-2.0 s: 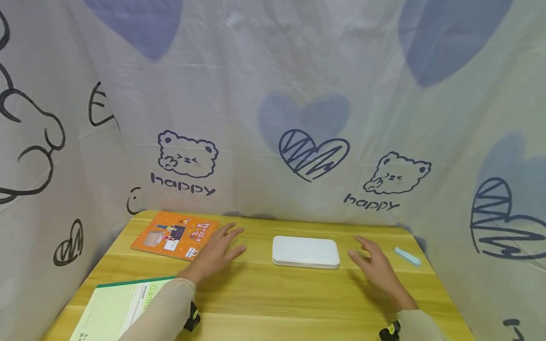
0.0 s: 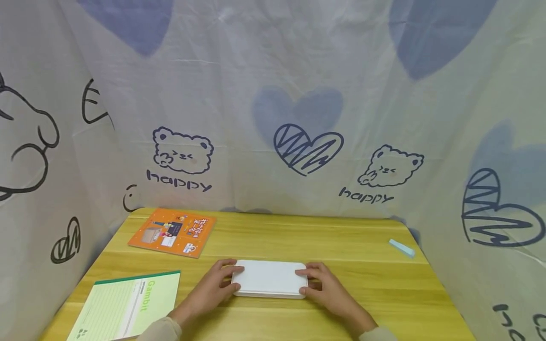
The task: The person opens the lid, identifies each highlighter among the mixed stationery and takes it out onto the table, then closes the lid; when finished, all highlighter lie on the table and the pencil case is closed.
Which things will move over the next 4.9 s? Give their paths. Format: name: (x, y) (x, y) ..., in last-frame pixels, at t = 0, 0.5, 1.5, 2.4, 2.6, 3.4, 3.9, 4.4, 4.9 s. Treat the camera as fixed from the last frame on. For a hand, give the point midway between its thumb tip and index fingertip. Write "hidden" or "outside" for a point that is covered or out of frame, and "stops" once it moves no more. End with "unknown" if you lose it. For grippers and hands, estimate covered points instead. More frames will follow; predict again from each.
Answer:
white plastic pencil case: (270, 278) (269, 281) (270, 280) (269, 281) (270, 277) (270, 268) stops
left hand: (243, 271) (251, 276) (255, 277) (248, 279) (247, 272) (251, 257) (248, 272) stops
right hand: (294, 274) (287, 274) (283, 276) (289, 255) (292, 253) (285, 265) (282, 267) stops

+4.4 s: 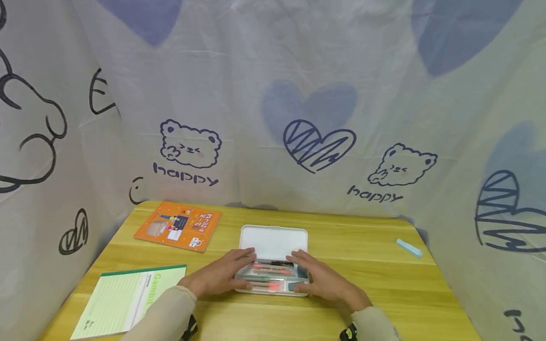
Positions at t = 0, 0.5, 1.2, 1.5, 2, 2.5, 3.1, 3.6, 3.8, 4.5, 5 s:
orange-capped highlighter: (270, 267) (270, 267) (267, 266) (272, 262) (336, 239) (341, 238) stops
right hand: (286, 265) (285, 265) (274, 260) (286, 255) (343, 237) (348, 235) (348, 236) (348, 235) (350, 234) (311, 245) (287, 266)

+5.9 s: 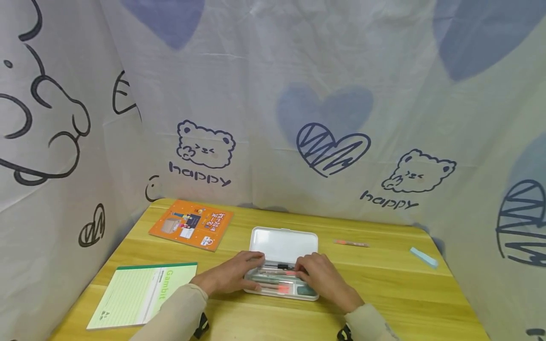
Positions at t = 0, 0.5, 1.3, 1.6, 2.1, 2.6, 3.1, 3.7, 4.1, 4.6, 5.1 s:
coral-capped highlighter: (281, 273) (280, 272) (288, 268) (317, 251) (352, 247) (355, 255) stops
right hand: (293, 268) (293, 266) (302, 261) (329, 247) (360, 247) (363, 252) (362, 252) (362, 251) (354, 244) (308, 263) (292, 274)

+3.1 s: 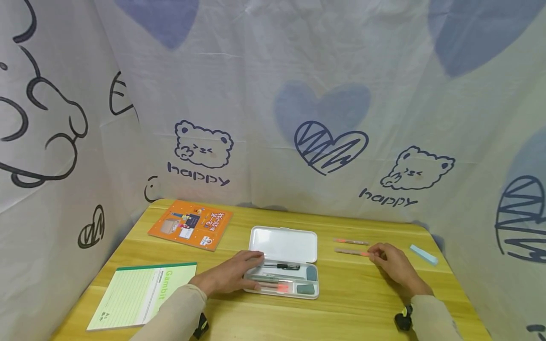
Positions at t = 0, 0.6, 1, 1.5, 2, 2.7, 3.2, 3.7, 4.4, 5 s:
gray-green highlighter: (278, 276) (278, 276) (278, 276) (278, 276) (278, 276) (278, 274) (316, 255) (353, 255) (354, 263) (354, 263)
right hand: (361, 250) (361, 249) (353, 242) (307, 261) (291, 272) (292, 270) (323, 250) (357, 251) (359, 259) (358, 259)

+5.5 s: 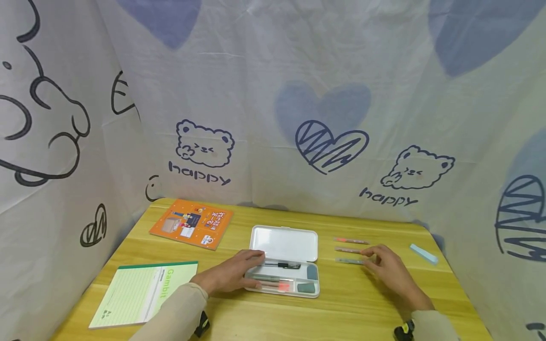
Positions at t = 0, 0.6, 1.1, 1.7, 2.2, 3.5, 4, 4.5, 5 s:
dark gray-green highlighter: (273, 278) (273, 278) (273, 278) (272, 278) (272, 276) (357, 274) stops
right hand: (354, 253) (308, 263) (286, 274) (284, 274) (284, 269) (366, 270) (365, 270) (364, 270) (365, 263)

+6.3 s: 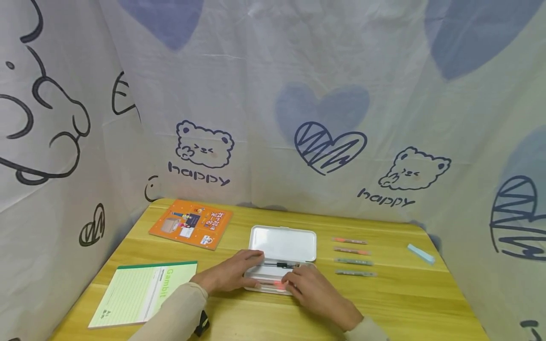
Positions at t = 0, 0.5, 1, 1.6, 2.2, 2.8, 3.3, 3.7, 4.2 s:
salmon-capped highlighter: (270, 282) (279, 274) (351, 273) (356, 285) stops
right hand: (282, 277) (293, 269) (359, 270) (365, 281) (365, 281) (365, 281) (364, 273) (321, 268) (285, 281)

